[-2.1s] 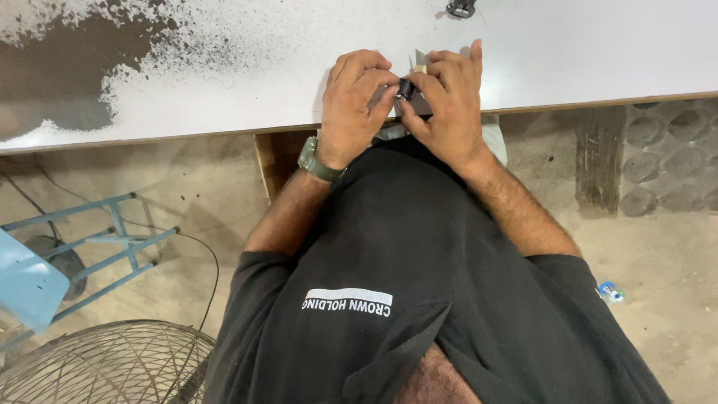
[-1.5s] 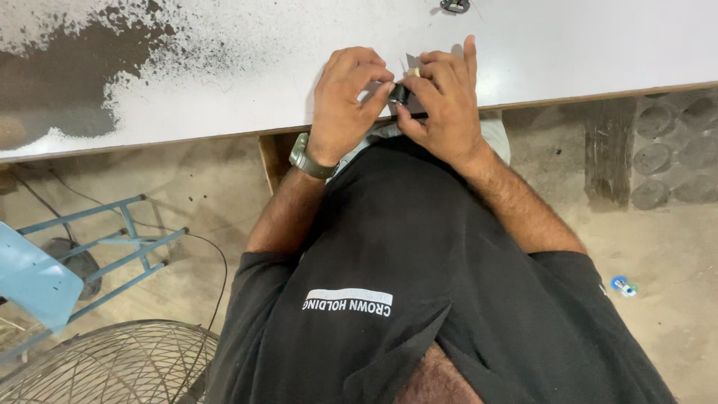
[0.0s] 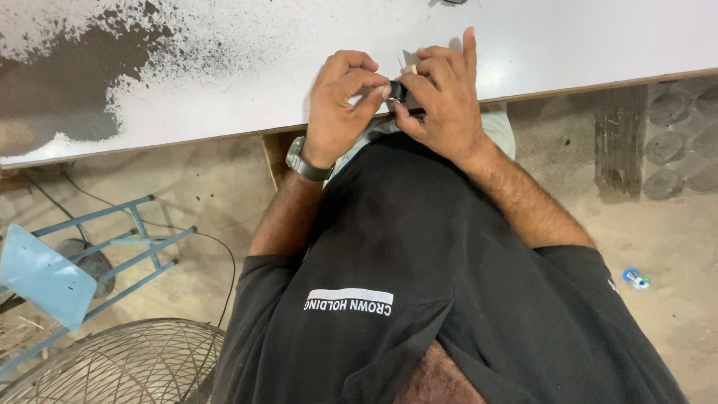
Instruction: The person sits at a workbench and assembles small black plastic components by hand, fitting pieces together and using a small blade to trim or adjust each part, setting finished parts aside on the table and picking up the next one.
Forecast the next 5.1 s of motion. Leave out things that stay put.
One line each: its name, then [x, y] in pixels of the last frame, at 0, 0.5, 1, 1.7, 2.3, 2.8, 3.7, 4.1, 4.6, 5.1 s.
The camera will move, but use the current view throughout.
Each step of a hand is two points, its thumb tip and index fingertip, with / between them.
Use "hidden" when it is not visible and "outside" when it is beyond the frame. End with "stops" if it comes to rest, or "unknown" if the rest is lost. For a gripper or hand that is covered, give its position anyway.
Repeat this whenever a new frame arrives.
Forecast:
small blade with taped handle: [408, 70] [406, 71] [406, 71] [405, 72] [405, 70] [404, 69] [398, 118] stops
left hand: [387, 89]/[384, 82] [384, 88]/[382, 83] [379, 87]/[371, 84] [371, 111]/[365, 106] [369, 103]/[361, 98] [372, 110]/[364, 100] [373, 107]/[366, 103] stops
right hand: [400, 103]/[403, 81] [401, 106]/[400, 85] [401, 108]/[401, 87] [400, 104]/[402, 86] [399, 105]/[398, 84] [397, 106]/[397, 81] [396, 114]/[394, 112] [396, 113]/[393, 113] [392, 110]/[390, 110] [396, 107]/[391, 105]

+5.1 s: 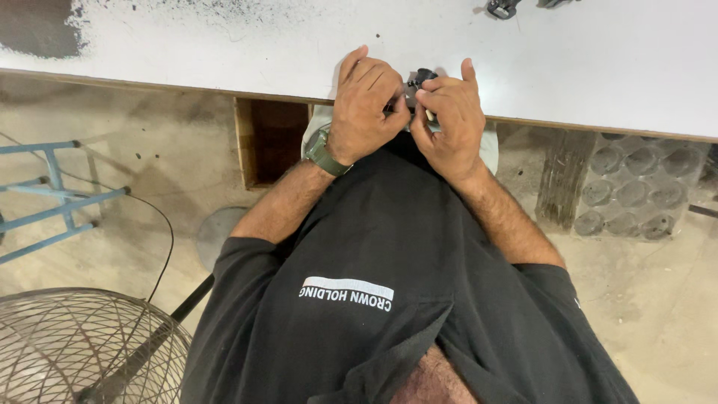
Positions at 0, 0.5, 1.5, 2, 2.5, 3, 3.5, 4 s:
small black plastic component: [422, 80] [438, 71] hidden hidden outside outside hidden hidden
small black plastic component: hidden hidden hidden outside [417, 63] [414, 68] stops
small blade with taped handle: [429, 113] [403, 106] [468, 74] [465, 77] [477, 73] [473, 60] stops
left hand: [398, 97]/[394, 96] [352, 65]/[346, 62] outside outside [426, 77]/[425, 44] [417, 98]/[409, 28] [307, 41]/[306, 28] [313, 44]/[320, 45]
right hand: [422, 103]/[423, 100] [412, 125]/[402, 121] [471, 88]/[469, 81] [465, 89]/[463, 82] [478, 85]/[476, 75] [452, 101]/[467, 66] [458, 85]/[459, 67] [450, 84]/[457, 69]

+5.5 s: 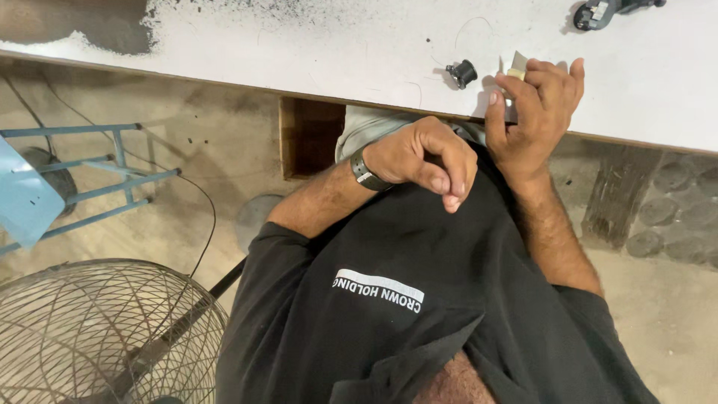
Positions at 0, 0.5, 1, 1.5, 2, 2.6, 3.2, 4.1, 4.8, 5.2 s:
small blade with taped handle: [513, 74] [509, 75] [512, 73] [490, 101] [473, 99] stops
left hand: [440, 188]/[449, 193] [427, 201]/[433, 201] [459, 153]/[440, 143] [448, 87]/[452, 75] [447, 87]/[448, 78] [446, 88]/[449, 78] [445, 90]/[449, 83] [452, 88]/[452, 78] stops
right hand: [496, 95]/[501, 83] [494, 95]/[497, 83] [494, 94]/[498, 82] [487, 108]/[503, 102] [471, 102]/[481, 98] [467, 101]/[476, 97] stops

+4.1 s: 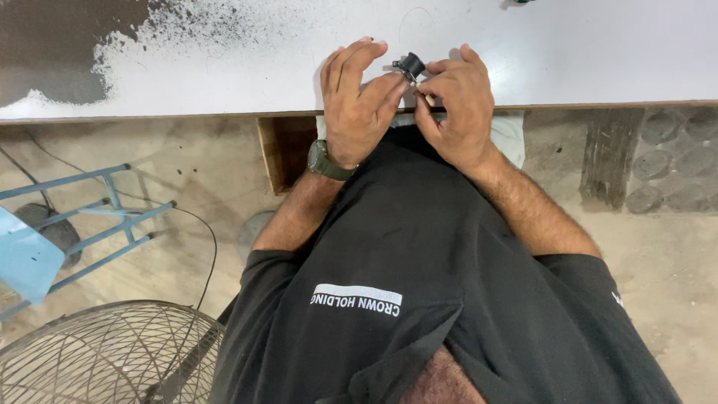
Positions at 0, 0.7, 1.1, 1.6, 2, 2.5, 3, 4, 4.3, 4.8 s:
left hand: [401, 83]/[398, 74] [400, 81]/[398, 73] [398, 80]/[394, 76] [398, 79]/[395, 77] [398, 81]/[393, 80] [398, 80]/[395, 79] [389, 86]/[387, 88] [399, 87]/[398, 85] [406, 82]/[402, 78] [402, 78]/[395, 75]

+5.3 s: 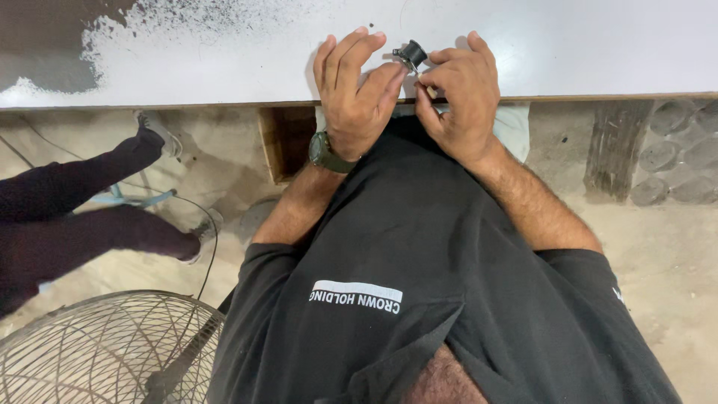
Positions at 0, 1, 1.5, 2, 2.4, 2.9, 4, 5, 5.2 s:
small blade with taped handle: [423, 83] [422, 82] [420, 81] [427, 81] [414, 78] [412, 77] [451, 32] [429, 39] [429, 39]
left hand: [400, 68]/[394, 65] [395, 69]/[388, 70] [393, 70]/[388, 72] [391, 71]/[387, 74] [391, 72]/[387, 70] [390, 71]/[388, 69] [376, 73]/[355, 30] [389, 71]/[387, 63] [382, 74]/[382, 66]
right hand: [420, 84]/[425, 79] [420, 83]/[425, 79] [420, 82]/[424, 79] [423, 83]/[433, 79] [413, 81]/[417, 78] [413, 78]/[413, 77] [439, 68]/[439, 43] [409, 80]/[420, 52] [408, 78]/[420, 52]

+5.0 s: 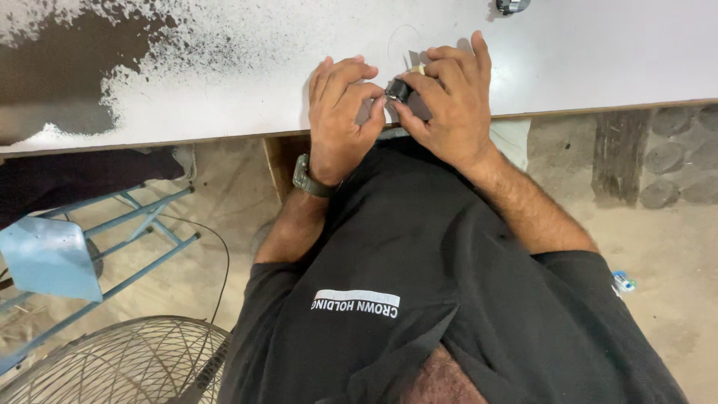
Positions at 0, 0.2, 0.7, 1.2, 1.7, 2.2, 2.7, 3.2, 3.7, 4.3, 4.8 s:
small blade with taped handle: [416, 70] [417, 70] [414, 71] [411, 77] [411, 77] [409, 77] [413, 72] [422, 117] [407, 118] stops
left hand: [380, 101]/[378, 95] [374, 104]/[373, 97] [388, 104]/[387, 98] [383, 95]/[379, 92] [376, 104]/[372, 100] [375, 103]/[373, 99] [373, 107]/[370, 100] [378, 110]/[369, 98] [377, 107]/[371, 106] [383, 112]/[376, 111] [382, 111]/[377, 109]
right hand: [401, 107]/[409, 82] [400, 105]/[409, 82] [401, 106]/[406, 83] [398, 113]/[402, 89] [400, 113]/[404, 91] [399, 112]/[405, 91] [401, 108]/[405, 84] [412, 115]/[417, 107] [404, 117]/[405, 116] stops

